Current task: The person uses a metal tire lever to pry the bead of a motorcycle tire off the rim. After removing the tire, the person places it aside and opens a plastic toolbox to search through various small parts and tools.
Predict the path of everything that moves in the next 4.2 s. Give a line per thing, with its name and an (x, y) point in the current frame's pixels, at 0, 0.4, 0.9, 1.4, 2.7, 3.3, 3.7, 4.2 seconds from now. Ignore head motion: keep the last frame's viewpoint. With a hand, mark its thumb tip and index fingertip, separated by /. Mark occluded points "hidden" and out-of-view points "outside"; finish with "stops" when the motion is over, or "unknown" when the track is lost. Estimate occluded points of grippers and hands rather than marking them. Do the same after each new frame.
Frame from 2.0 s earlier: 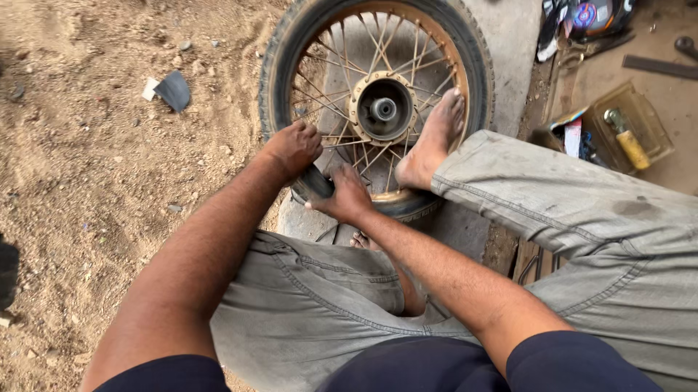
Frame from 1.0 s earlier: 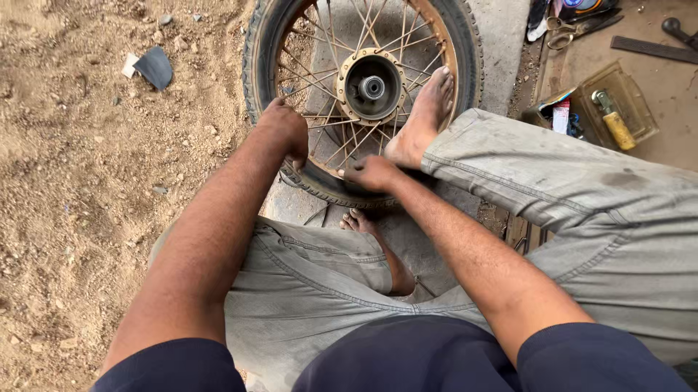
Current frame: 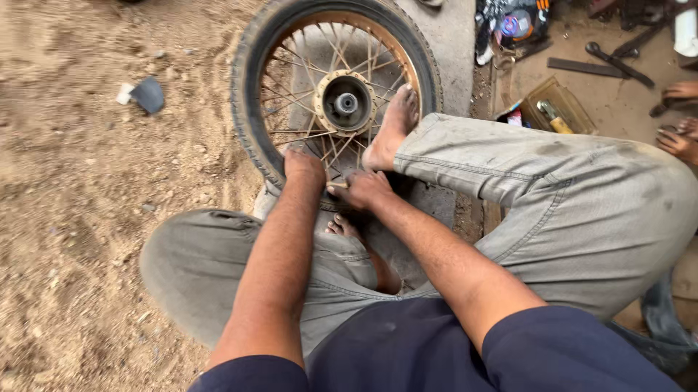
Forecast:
spoked motorcycle wheel with tire: (341, 100) (324, 85) (315, 98) (347, 93) (343, 73) (334, 84) (343, 86) (348, 83)
metal tire lever: hidden hidden hidden hidden (590, 84) (323, 109) (316, 118) (327, 84)
left hand: (318, 171)/(310, 161) (309, 154)/(302, 135) (314, 192)/(308, 155) (345, 203)/(333, 165) (280, 129)/(245, 126) (266, 119)/(242, 124) (272, 119)/(255, 125) (275, 122)/(259, 129)
right hand: (332, 190)/(348, 181) (348, 197)/(351, 187) (398, 61)/(409, 58) (578, 125)/(572, 123) (607, 132)/(607, 136) (354, 119)/(362, 128) (341, 126)/(355, 135) (343, 97)/(341, 90)

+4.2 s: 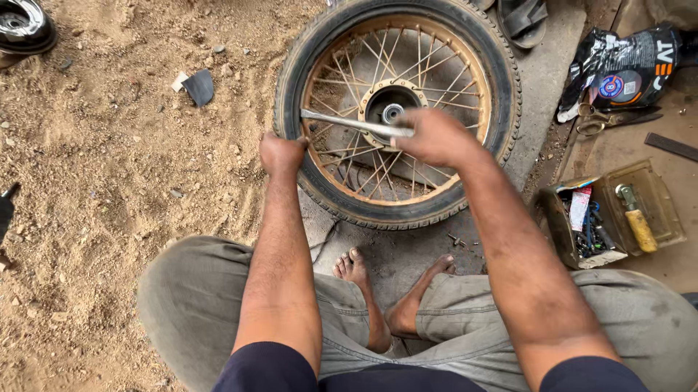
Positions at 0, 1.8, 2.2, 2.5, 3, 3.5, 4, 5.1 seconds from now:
spoked motorcycle wheel with tire: (395, 112) (414, 142) (409, 140) (405, 139) (402, 136) (398, 135) (409, 140) (389, 123)
metal tire lever: (371, 127) (367, 96) (420, 157) (420, 167) (421, 176) (392, 180) (341, 268) (355, 230)
left hand: (306, 139)/(288, 141) (279, 149)/(285, 160) (288, 135)/(288, 156) (305, 129)/(297, 154) (305, 125)/(300, 149) (306, 127)/(302, 149) (316, 129)/(300, 153) (302, 133)/(304, 145)
right hand: (385, 147)/(384, 135) (428, 2)/(404, 51) (492, 89)/(463, 124) (493, 106)/(462, 133) (495, 125)/(465, 145) (437, 157)/(422, 182) outside/(314, 365) (356, 255)/(363, 261)

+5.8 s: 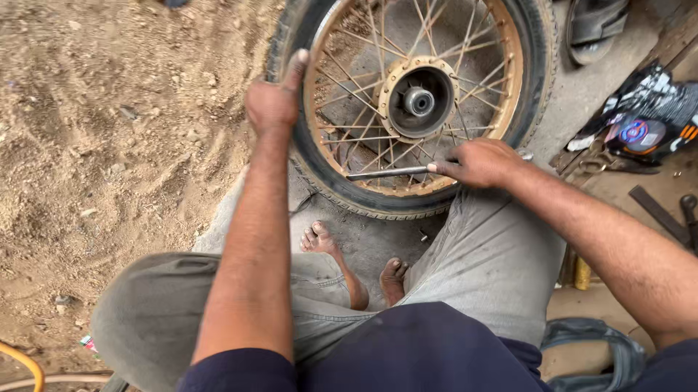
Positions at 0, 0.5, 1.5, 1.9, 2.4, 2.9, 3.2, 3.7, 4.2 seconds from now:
metal tire lever: (432, 169) (423, 175) (320, 249) (306, 213) (324, 187) (408, 174) (413, 167) (406, 164) (412, 160)
left hand: (304, 58)/(285, 92) (297, 66)/(284, 102) (310, 50)/(290, 79) (308, 34)/(283, 17) (303, 54)/(288, 88) (291, 58)/(278, 92) (290, 54)/(278, 89) (295, 54)/(282, 88) (291, 51)/(280, 83)
right hand: (432, 170)/(445, 164) (424, 176)/(438, 175) (302, 284)/(306, 250) (290, 243)/(290, 235) (328, 239)/(323, 236) (418, 178)/(429, 173) (423, 170)/(432, 162) (417, 165)/(422, 157) (424, 164)/(432, 156)

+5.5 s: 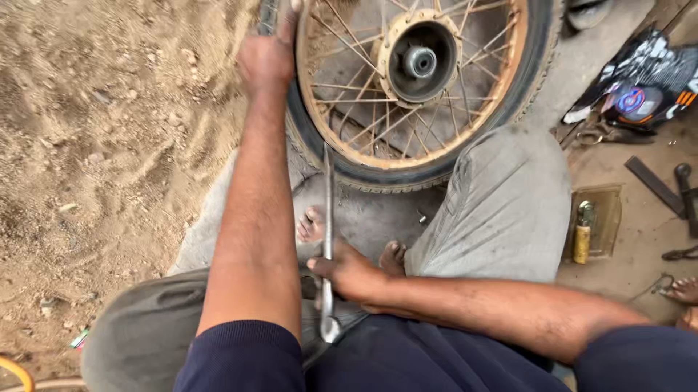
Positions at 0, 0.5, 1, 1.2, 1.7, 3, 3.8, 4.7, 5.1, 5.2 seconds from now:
spoked motorcycle wheel with tire: (418, 58) (392, 34) (397, 56) (392, 56) (401, 43) (397, 41) (389, 49) (402, 51) (401, 55) (404, 47)
metal tire lever: (328, 242) (303, 179) (317, 156) (359, 136) (421, 81) hidden (400, 119) (399, 135) (320, 221) (305, 215)
left hand: (294, 17)/(276, 48) outside/(241, 31) (273, 2)/(245, 48) (264, 5)/(244, 46) outside outside (249, 2)/(246, 47) (268, 7)/(259, 44) (273, 7)/(257, 42) (277, 10)/(253, 43)
right hand: (311, 264)/(315, 245) (291, 197)/(293, 199) (319, 194)/(319, 188) (386, 173)/(386, 157) (441, 140)/(443, 112) outside (420, 128)/(451, 124) (416, 152)/(436, 142) (310, 250)/(317, 235) (293, 252)/(298, 225)

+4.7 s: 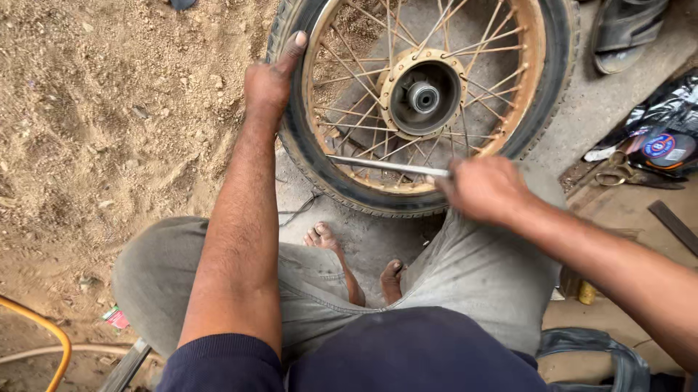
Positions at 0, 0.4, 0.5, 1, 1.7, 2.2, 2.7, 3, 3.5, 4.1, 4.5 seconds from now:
spoked motorcycle wheel with tire: (422, 90) (421, 93) (425, 86) (423, 86) (416, 82) (424, 91) (423, 99) (425, 96) (424, 91) (419, 78) (401, 91)
metal tire lever: (414, 170) (331, 249) (317, 242) (325, 233) (303, 180) (409, 152) (422, 168) (420, 164) (385, 229) (321, 247) (291, 217)
left hand: (298, 47)/(287, 77) (303, 46)/(285, 75) (306, 48)/(282, 76) (309, 42)/(289, 73) (299, 22)/(267, 55) (296, 33)/(281, 69) (300, 41)/(284, 74) (305, 38)/(292, 74) (311, 32)/(292, 67) (299, 97)/(300, 117) (273, 42)/(254, 79)
right hand: (430, 188)/(451, 179) (319, 277)/(327, 263) (302, 279)/(310, 252) (306, 272)/(303, 249) (296, 223)/(297, 229) (432, 191)/(444, 185) (440, 172)/(455, 171) (433, 166)/(446, 165) (376, 253)/(380, 250) (306, 278)/(302, 256) (282, 261)/(277, 260)

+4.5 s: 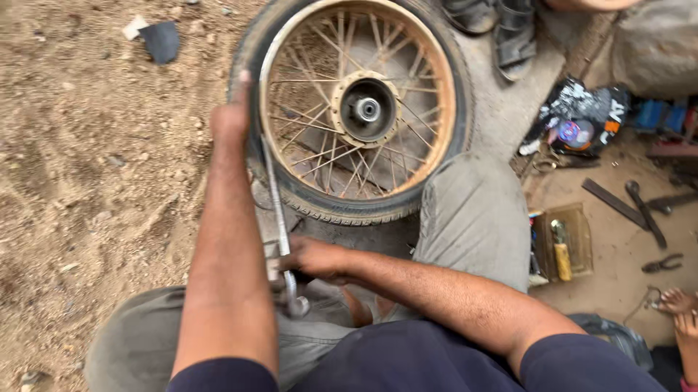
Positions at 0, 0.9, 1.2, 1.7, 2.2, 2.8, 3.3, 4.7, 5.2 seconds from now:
spoked motorcycle wheel with tire: (361, 107) (365, 109) (367, 106) (367, 100) (371, 96) (348, 90) (361, 106) (365, 106) (371, 98)
metal tire lever: (280, 224) (380, 159) (378, 161) (391, 170) (305, 239) (283, 208) (286, 213) (370, 159) (376, 160)
left hand: (247, 75)/(231, 113) (254, 84)/(226, 113) (259, 81)/(242, 113) (264, 77)/(252, 109) (268, 77)/(261, 105) (237, 96)/(234, 128) (260, 74)/(245, 113) (255, 81)/(253, 115) (260, 70)/(252, 105)
right hand: (276, 268)/(271, 270) (393, 156)/(409, 156) (389, 158)/(404, 159) (403, 175)/(400, 179) (295, 280)/(293, 274) (276, 240)/(274, 238) (285, 259)/(297, 252) (380, 157)/(395, 155) (404, 170)/(397, 180)

